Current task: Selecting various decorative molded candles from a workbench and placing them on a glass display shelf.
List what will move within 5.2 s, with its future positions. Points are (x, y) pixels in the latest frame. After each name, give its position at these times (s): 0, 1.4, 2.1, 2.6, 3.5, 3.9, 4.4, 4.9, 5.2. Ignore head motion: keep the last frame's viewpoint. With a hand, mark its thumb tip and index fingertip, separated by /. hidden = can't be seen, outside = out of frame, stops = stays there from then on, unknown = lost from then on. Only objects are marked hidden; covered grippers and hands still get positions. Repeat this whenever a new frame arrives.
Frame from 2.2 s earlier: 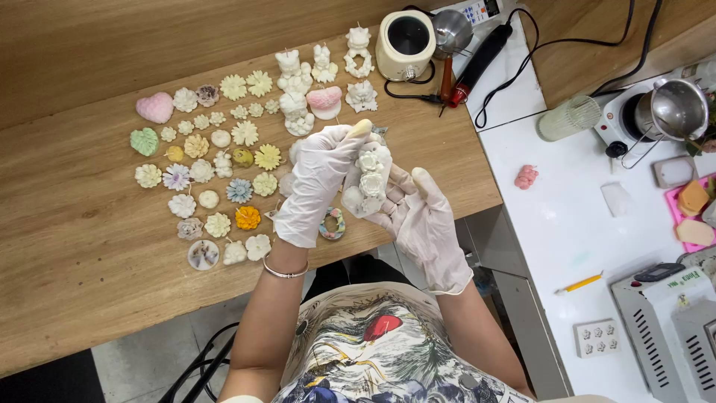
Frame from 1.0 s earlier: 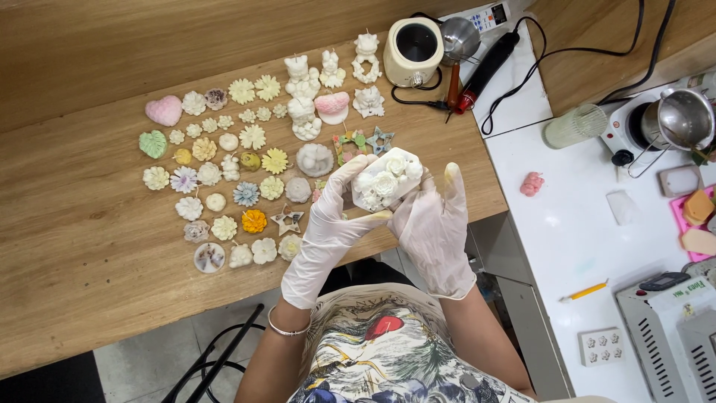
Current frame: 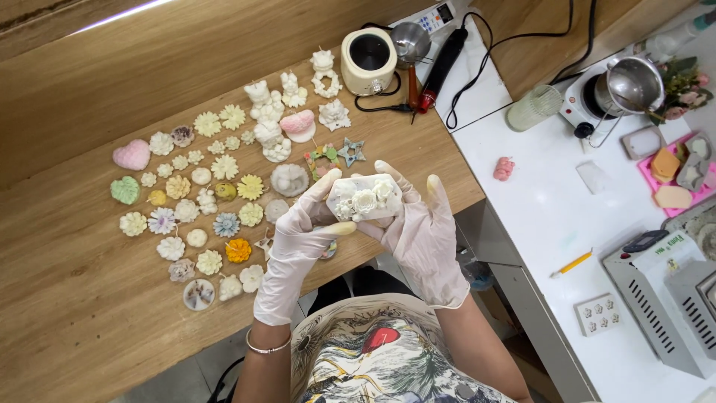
white floral candle on a hexagonal base: (365, 198) (496, 320) outside outside outside outside outside outside outside
left hand: (353, 229)/(334, 174) (462, 315)/(486, 274) outside outside outside outside outside outside outside
right hand: (436, 177)/(378, 165) (572, 365)/(536, 321) outside outside outside outside outside outside outside

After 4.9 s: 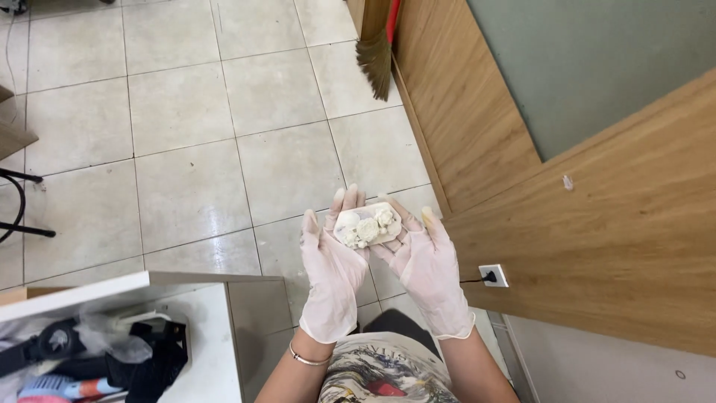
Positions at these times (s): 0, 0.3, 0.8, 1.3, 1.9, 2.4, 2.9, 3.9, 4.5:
white floral candle on a hexagonal base: (368, 226) (352, 140) outside outside outside outside outside outside outside
left hand: (306, 214)/(340, 194) (296, 110)/(329, 96) outside outside outside outside outside outside outside
right hand: (429, 208)/(385, 202) (403, 108)/(365, 107) outside outside outside outside outside outside outside

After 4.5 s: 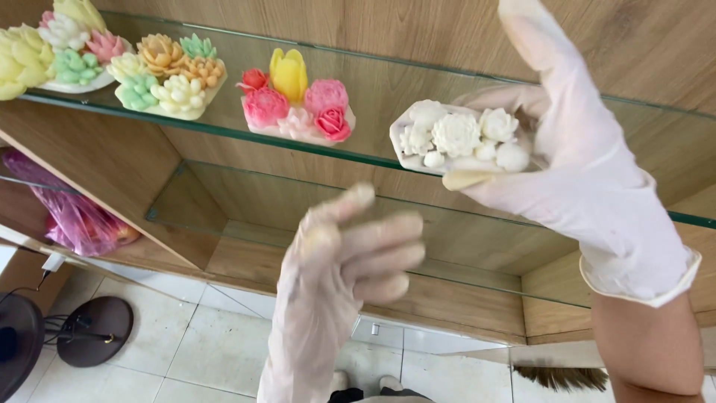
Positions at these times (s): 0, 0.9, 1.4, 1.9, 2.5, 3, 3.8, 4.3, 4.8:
white floral candle on a hexagonal base: (461, 139) (431, 140) (433, 141) (425, 144) hidden hidden hidden hidden hidden
left hand: (323, 226)/(365, 198) (322, 282)/(344, 278) (321, 284)/(343, 281) (338, 312)/(377, 305) outside outside outside outside outside
right hand: (462, 196)/(506, 15) (428, 192)/(470, 18) (427, 189)/(475, 16) (675, 334)/outside outside outside outside outside outside

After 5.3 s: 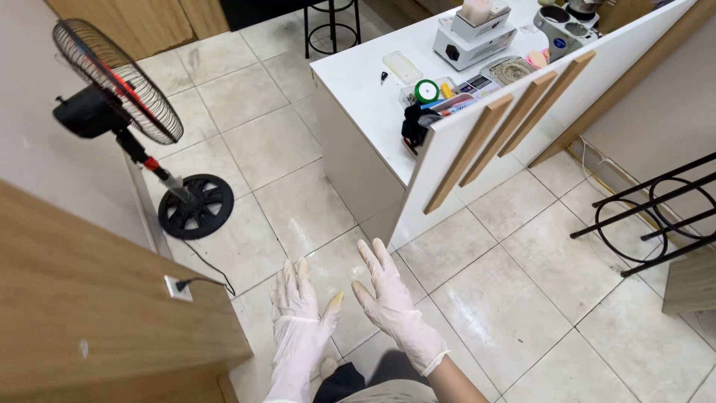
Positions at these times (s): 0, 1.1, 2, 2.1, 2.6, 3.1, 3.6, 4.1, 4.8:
left hand: (341, 296)/(298, 259) (251, 29)/(237, 9) outside outside outside outside outside outside outside
right hand: (356, 284)/(363, 241) (269, 46)/(279, 28) outside outside outside outside outside outside outside

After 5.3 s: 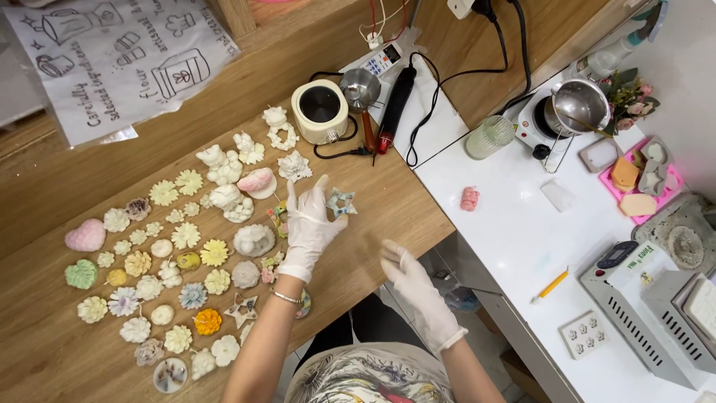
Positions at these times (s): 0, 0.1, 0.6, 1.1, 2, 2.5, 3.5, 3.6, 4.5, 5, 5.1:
light blue hollow star candle: (340, 203) (348, 207) (369, 234) (374, 236) (372, 238) (378, 235) (386, 249) (384, 248) (365, 234) stops
left hand: (344, 216)/(324, 178) (352, 220)/(328, 177) (368, 253)/(348, 204) (374, 258)/(350, 205) (371, 259)/(346, 212) (373, 261)/(352, 219) (370, 273)/(366, 243) (372, 273)/(364, 242) (331, 234)/(331, 219) (346, 249)/(335, 229) (317, 236)/(323, 222)
right hand: (383, 265)/(385, 244) (385, 246)/(380, 234) (400, 222)/(365, 212) (404, 226)/(368, 215) (404, 230)/(370, 214) (412, 229)/(375, 211) (413, 226)/(379, 224) (413, 225)/(377, 223) (409, 228)/(371, 215) stops

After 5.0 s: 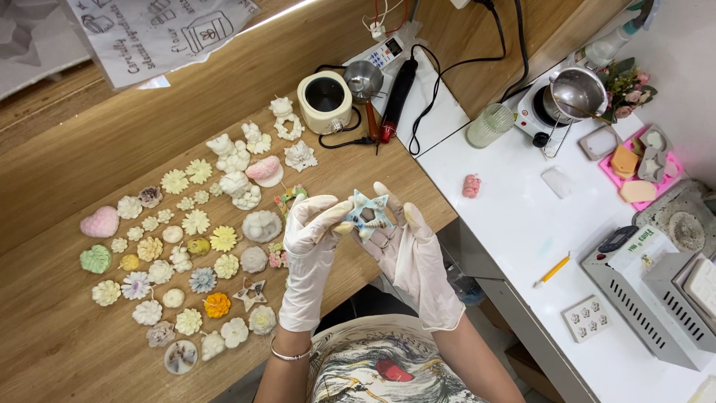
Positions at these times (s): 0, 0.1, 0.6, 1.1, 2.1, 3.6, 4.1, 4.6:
light blue hollow star candle: (367, 214) (367, 215) (365, 213) (362, 214) (365, 219) (354, 216) (358, 225) (347, 235)
left hand: (351, 224)/(341, 205) (324, 212)/(329, 200) (340, 216)/(342, 206) (331, 207)/(339, 207) (384, 248)/(343, 203) (364, 244)/(325, 193) (370, 249)/(316, 206) (361, 258)/(310, 226)
right hand: (411, 204)/(379, 187) (410, 205)/(378, 188) (400, 208)/(373, 201) (390, 208)/(382, 209) (415, 221)/(394, 224) (418, 214)/(376, 203) (401, 214)/(359, 208) (390, 228)/(354, 209)

